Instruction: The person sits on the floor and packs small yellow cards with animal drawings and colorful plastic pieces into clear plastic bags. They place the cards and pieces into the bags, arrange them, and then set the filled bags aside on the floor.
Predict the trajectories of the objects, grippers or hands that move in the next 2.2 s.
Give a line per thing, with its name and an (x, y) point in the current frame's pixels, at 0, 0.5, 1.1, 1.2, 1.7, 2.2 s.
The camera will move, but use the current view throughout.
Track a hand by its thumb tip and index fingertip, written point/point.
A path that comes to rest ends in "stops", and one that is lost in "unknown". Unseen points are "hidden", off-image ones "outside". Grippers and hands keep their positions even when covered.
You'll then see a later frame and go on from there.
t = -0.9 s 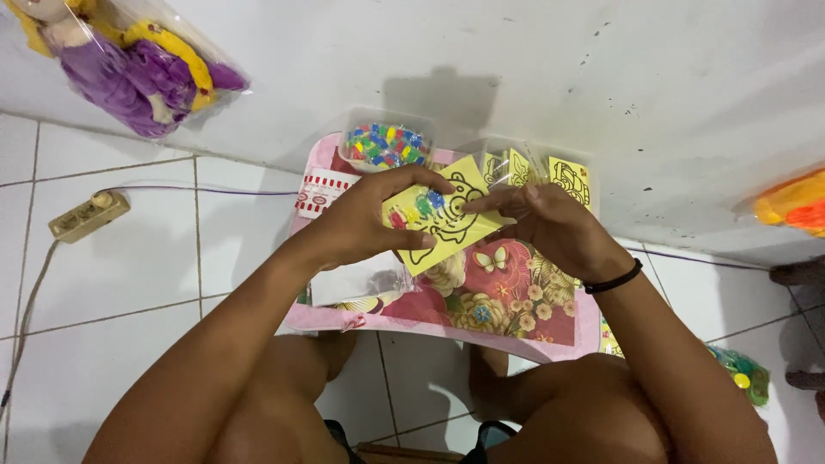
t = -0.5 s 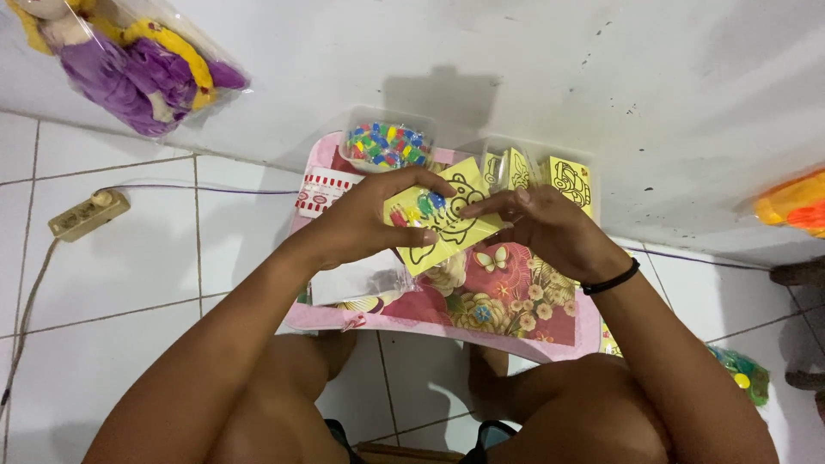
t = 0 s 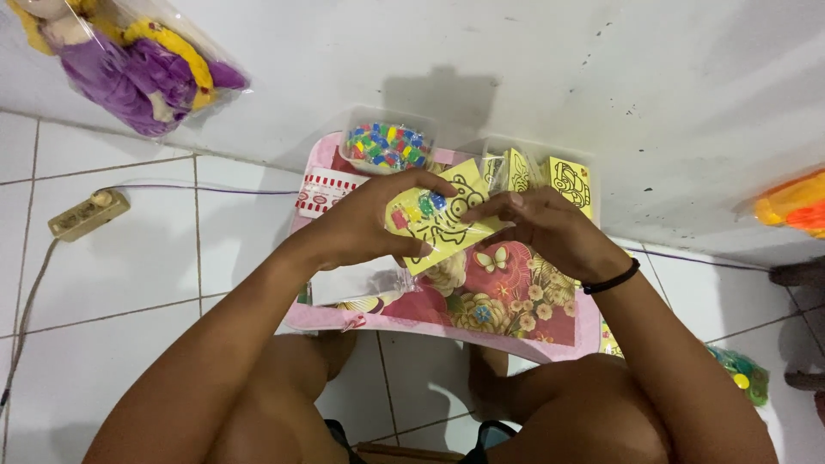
clear plastic bag with yellow animal card and colorful pieces: (442, 217) (442, 215) (441, 212) (440, 207) (455, 201) (494, 221)
left hand: (423, 249)/(448, 186) (423, 245)/(449, 186) (421, 245)/(448, 179) (425, 243)/(447, 169) (436, 245)/(431, 133) (438, 209)/(442, 204)
right hand: (515, 193)/(467, 213) (516, 200)/(471, 219) (512, 186)/(488, 199) (524, 171)/(512, 179) (498, 187)/(491, 188) (508, 194)/(507, 200)

